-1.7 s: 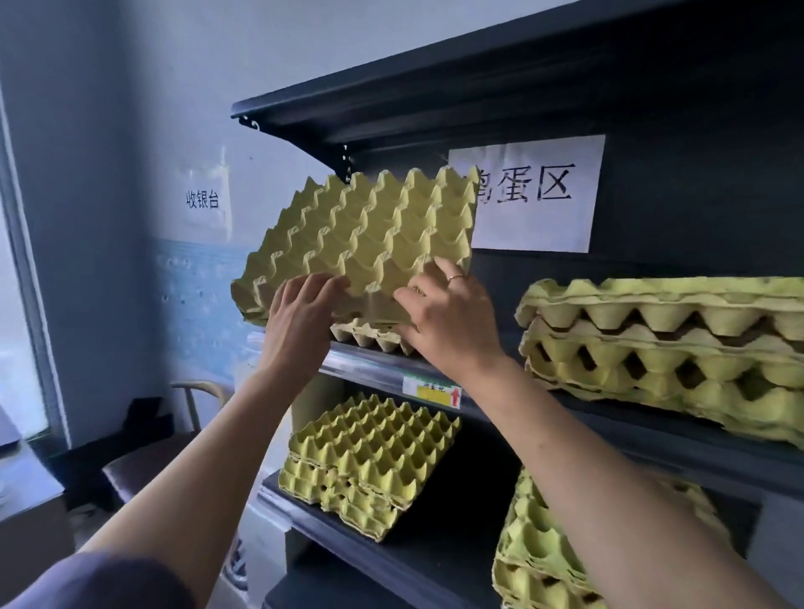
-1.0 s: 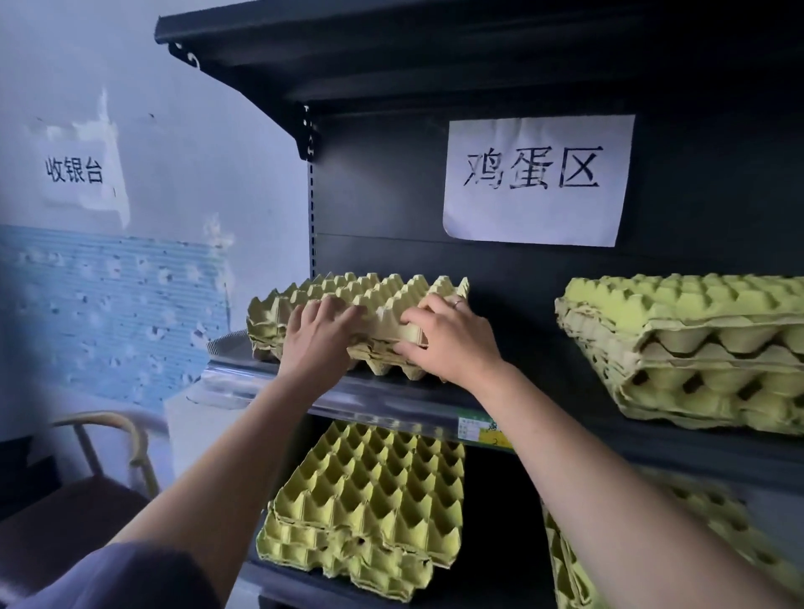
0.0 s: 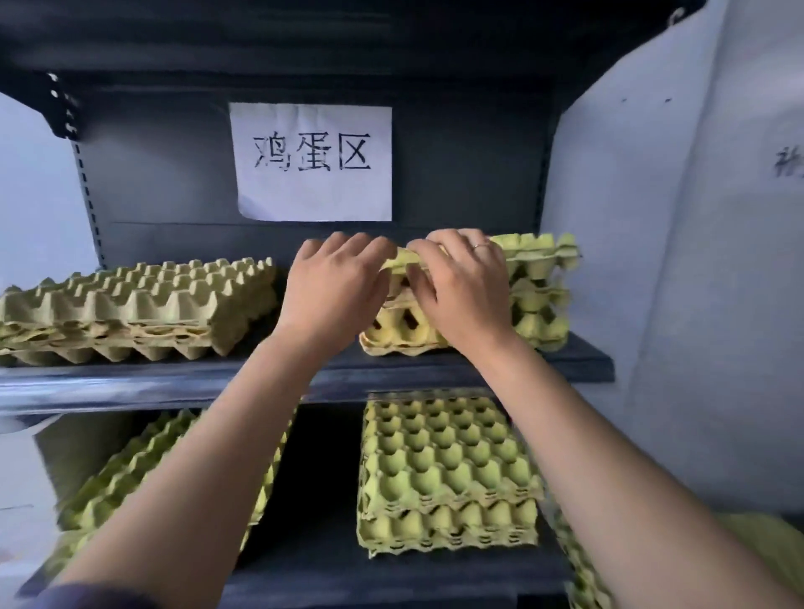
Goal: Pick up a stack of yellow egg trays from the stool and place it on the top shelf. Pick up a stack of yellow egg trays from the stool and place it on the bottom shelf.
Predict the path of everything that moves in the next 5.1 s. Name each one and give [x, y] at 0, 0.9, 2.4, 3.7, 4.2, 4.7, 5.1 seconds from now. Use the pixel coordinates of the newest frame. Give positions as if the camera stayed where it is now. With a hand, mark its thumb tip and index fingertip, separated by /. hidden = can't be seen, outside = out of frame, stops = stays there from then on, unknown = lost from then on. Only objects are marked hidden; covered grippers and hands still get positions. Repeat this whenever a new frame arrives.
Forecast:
beige-yellow egg tray stack: hidden [708, 503] [629, 582] [674, 431] [639, 463] [531, 487] [472, 467]
left hand: [384, 268]/[382, 259] [712, 415]/[713, 408] [616, 560]/[594, 531] [676, 421]/[636, 407] [691, 478]/[637, 461] [580, 520]/[525, 503] [537, 489]/[504, 445]
right hand: [417, 262]/[417, 248] [722, 421]/[715, 410] [701, 575]/[698, 574] [774, 448]/[765, 451] [750, 450]/[736, 435] [675, 491]/[643, 441] [586, 477]/[578, 440]

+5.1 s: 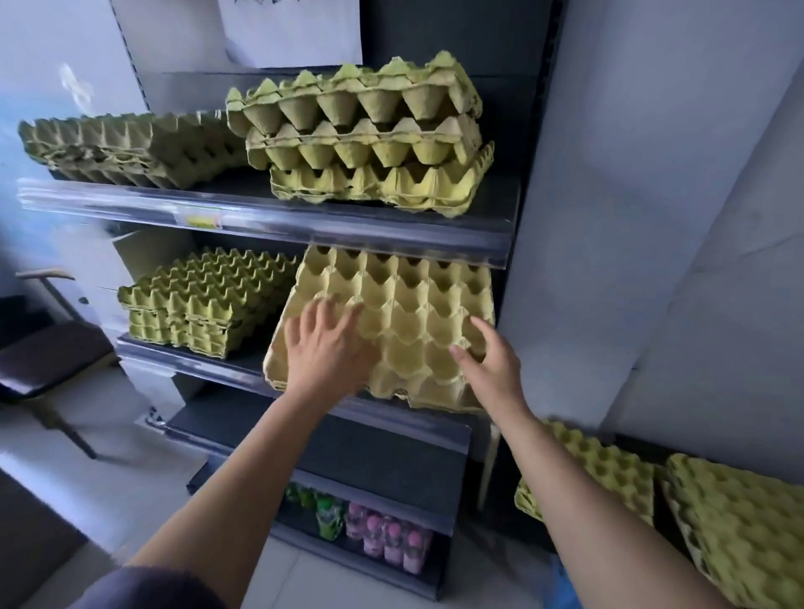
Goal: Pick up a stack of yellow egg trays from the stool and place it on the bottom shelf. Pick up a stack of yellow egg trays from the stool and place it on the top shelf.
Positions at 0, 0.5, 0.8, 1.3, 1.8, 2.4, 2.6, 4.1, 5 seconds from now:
beige-yellow egg tray stack: [389, 326] [370, 293] [371, 301] [381, 309] stops
yellow egg tray stack: [747, 527] [747, 527] [747, 527] [747, 527] [747, 527] [747, 527] [747, 527] outside outside
left hand: [374, 334]/[360, 293] [366, 325]/[378, 311] [368, 335]/[377, 310] [427, 338]/[430, 323] [679, 365]/[661, 371] outside outside [785, 511]/[727, 476] outside
right hand: [449, 344]/[470, 315] [429, 292]/[446, 281] [433, 313]/[442, 293] [463, 337]/[469, 316] [713, 384]/[706, 379] outside outside outside outside

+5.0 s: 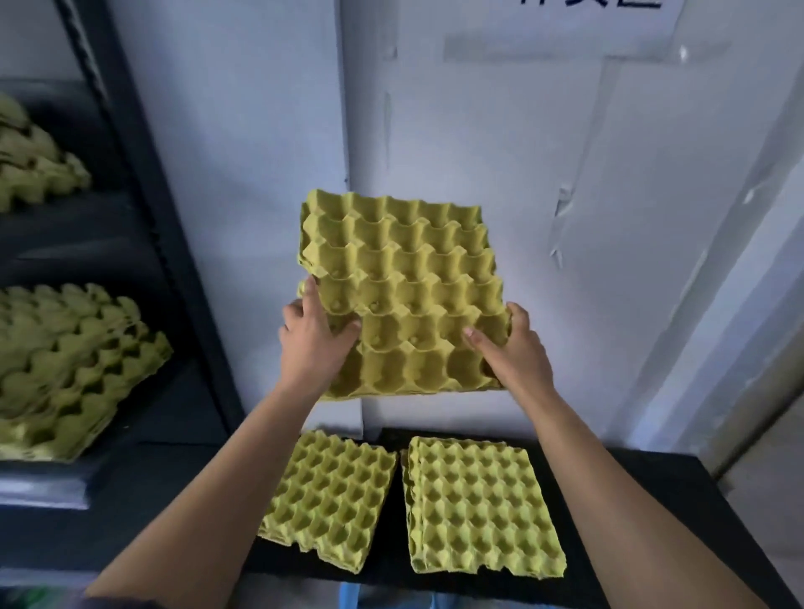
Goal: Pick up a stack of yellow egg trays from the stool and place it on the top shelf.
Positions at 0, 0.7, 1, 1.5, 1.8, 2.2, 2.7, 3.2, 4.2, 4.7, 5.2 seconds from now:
yellow egg tray stack: [402, 295] [26, 208] outside outside outside outside outside stops
left hand: [357, 316]/[307, 272] outside outside outside outside outside outside outside [309, 378]/[317, 378] [300, 447]/[307, 447] [295, 497]/[301, 495]
right hand: [464, 328]/[508, 303] [122, 261]/[224, 204] outside outside outside outside outside outside/[18, 107] [350, 411]/[363, 400] [357, 500]/[367, 502] [371, 523]/[372, 523]

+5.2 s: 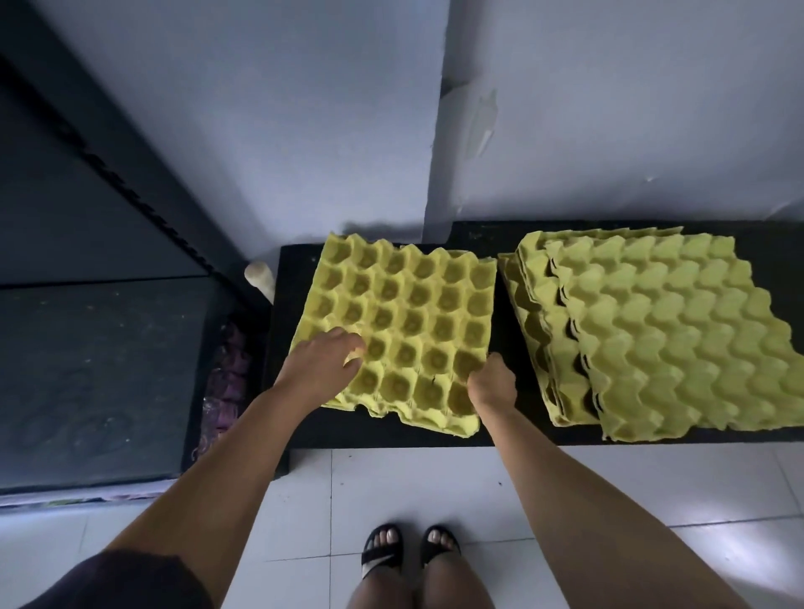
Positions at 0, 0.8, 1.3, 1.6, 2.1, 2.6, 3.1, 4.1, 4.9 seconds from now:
yellow egg tray stack: [400, 333] outside hidden hidden hidden hidden hidden hidden hidden
left hand: [359, 355]/[365, 349] [256, 26]/outside unknown
right hand: [484, 372]/[481, 368] outside/[759, 165] unknown

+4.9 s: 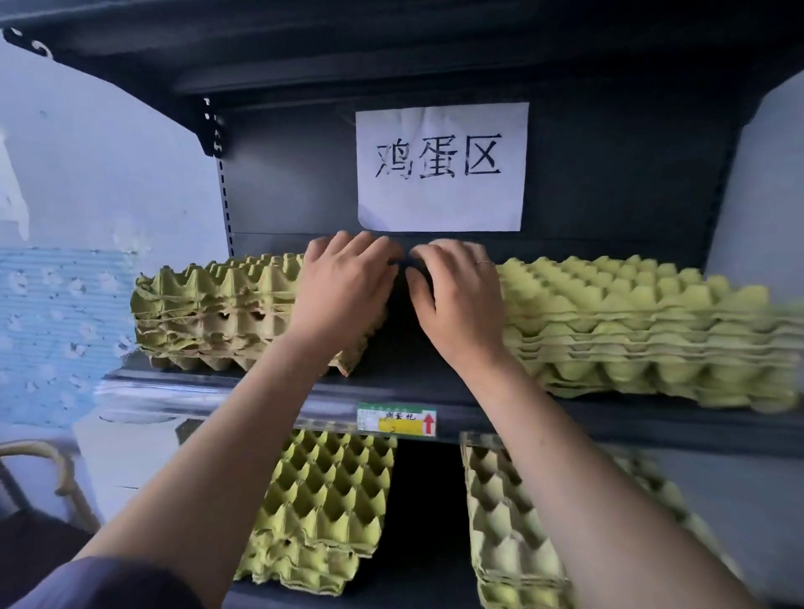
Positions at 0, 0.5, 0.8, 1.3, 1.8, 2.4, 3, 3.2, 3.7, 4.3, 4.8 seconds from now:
left hand: [389, 266]/[389, 257] [782, 362]/[773, 344] outside outside outside outside outside outside outside outside outside
right hand: [417, 269]/[418, 255] outside/[795, 333] outside outside outside outside outside outside outside outside outside

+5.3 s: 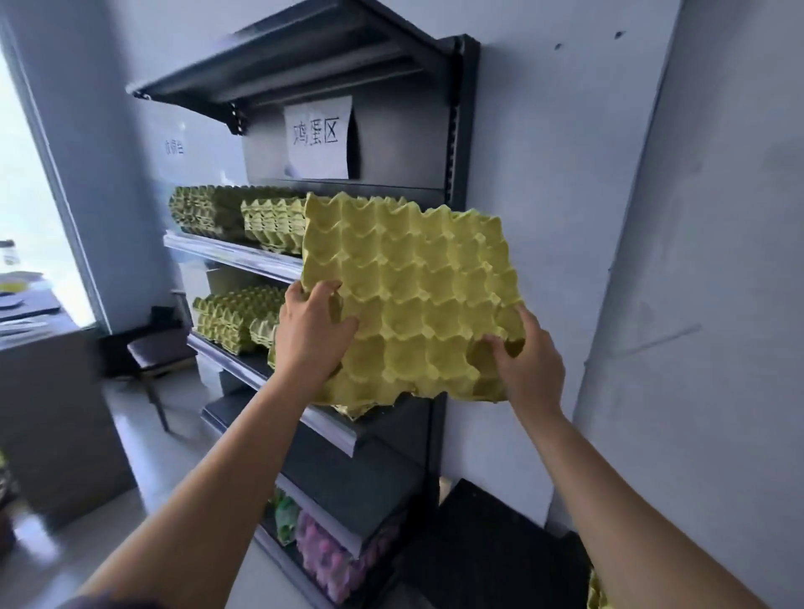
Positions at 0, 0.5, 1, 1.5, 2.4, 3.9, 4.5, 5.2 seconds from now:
yellow egg tray stack: [412, 301] [292, 207] [280, 160] [285, 183] [287, 184] hidden hidden hidden
yellow egg tray stack: [598, 590] [598, 590] [598, 590] [598, 590] [598, 590] [598, 590] outside [722, 571]
left hand: [354, 316]/[334, 278] [308, 290]/[318, 240] [277, 202]/[286, 191] [279, 202]/[290, 182] [395, 211]/[405, 208] [666, 589]/[672, 577] outside [669, 558]/[633, 509]
right hand: [489, 332]/[515, 306] [365, 229]/[383, 216] [304, 176]/[329, 167] [304, 180]/[322, 178] [438, 219]/[451, 211] outside outside outside

